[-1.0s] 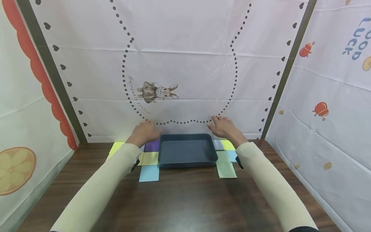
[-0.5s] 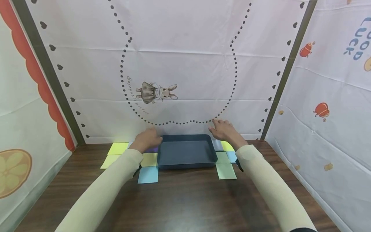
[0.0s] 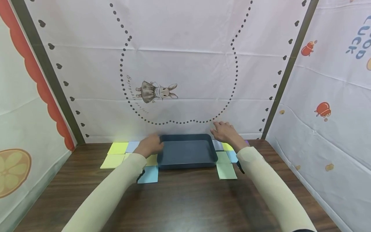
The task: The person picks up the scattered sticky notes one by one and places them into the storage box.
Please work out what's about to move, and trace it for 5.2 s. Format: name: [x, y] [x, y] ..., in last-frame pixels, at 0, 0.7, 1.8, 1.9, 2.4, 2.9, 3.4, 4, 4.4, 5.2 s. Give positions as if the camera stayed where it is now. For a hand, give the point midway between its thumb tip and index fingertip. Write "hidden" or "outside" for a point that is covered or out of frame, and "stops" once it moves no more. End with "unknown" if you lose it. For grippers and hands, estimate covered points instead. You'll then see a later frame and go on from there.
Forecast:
pale lavender-blue sticky note: [218, 146] [218, 146] [218, 146] [218, 146] [214, 144] [214, 144] [216, 145] [217, 144] [219, 140] [205, 135]
right hand: [205, 125] [207, 131] [206, 144] [206, 145] [206, 144] [205, 143] [208, 140] [211, 138] [214, 134] [201, 131]

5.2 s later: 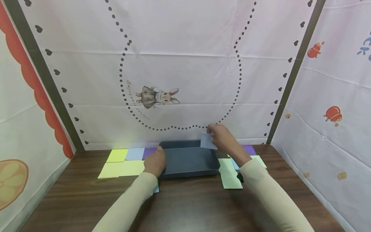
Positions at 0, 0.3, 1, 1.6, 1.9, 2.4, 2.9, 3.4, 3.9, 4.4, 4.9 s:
pale lavender-blue sticky note: [208, 141] [206, 145] [207, 158] [205, 164] stops
right hand: [204, 136] [201, 140] [200, 150] [197, 157] [196, 159] [197, 159] [196, 158] [196, 157] [196, 157] [197, 158] [203, 148]

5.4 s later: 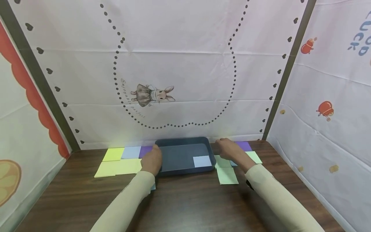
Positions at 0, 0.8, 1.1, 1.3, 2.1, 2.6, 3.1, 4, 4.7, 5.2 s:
light green sticky note: [223, 162] [223, 162] [223, 162] [223, 162] [222, 161] [222, 160] [223, 158] [220, 148] [215, 138] [204, 139]
right hand: [212, 149] [211, 155] [211, 155] [211, 155] [212, 155] [215, 153] [216, 152] [213, 142] [209, 133] [198, 133]

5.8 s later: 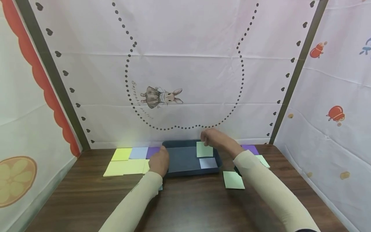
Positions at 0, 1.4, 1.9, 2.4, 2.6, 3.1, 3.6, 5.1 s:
right hand: [196, 143] [196, 147] [195, 147] [195, 147] [195, 147] [195, 147] [196, 146] [205, 138]

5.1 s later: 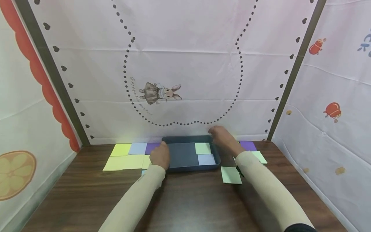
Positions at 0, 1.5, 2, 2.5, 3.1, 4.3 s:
light green sticky note: [259, 157] [256, 158] [259, 160] [259, 161] [260, 162] [245, 147]
right hand: [204, 135] [243, 153] [247, 155] [249, 157] [250, 155] [233, 141]

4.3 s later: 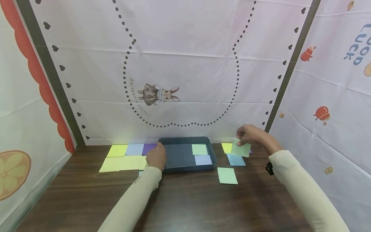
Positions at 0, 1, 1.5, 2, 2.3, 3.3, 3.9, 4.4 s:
light green sticky note: [241, 148] [212, 147] [202, 149] [194, 152] [188, 157] [186, 160] stops
right hand: [230, 142] [201, 143] [192, 145] [183, 148] [178, 152] [176, 156] stops

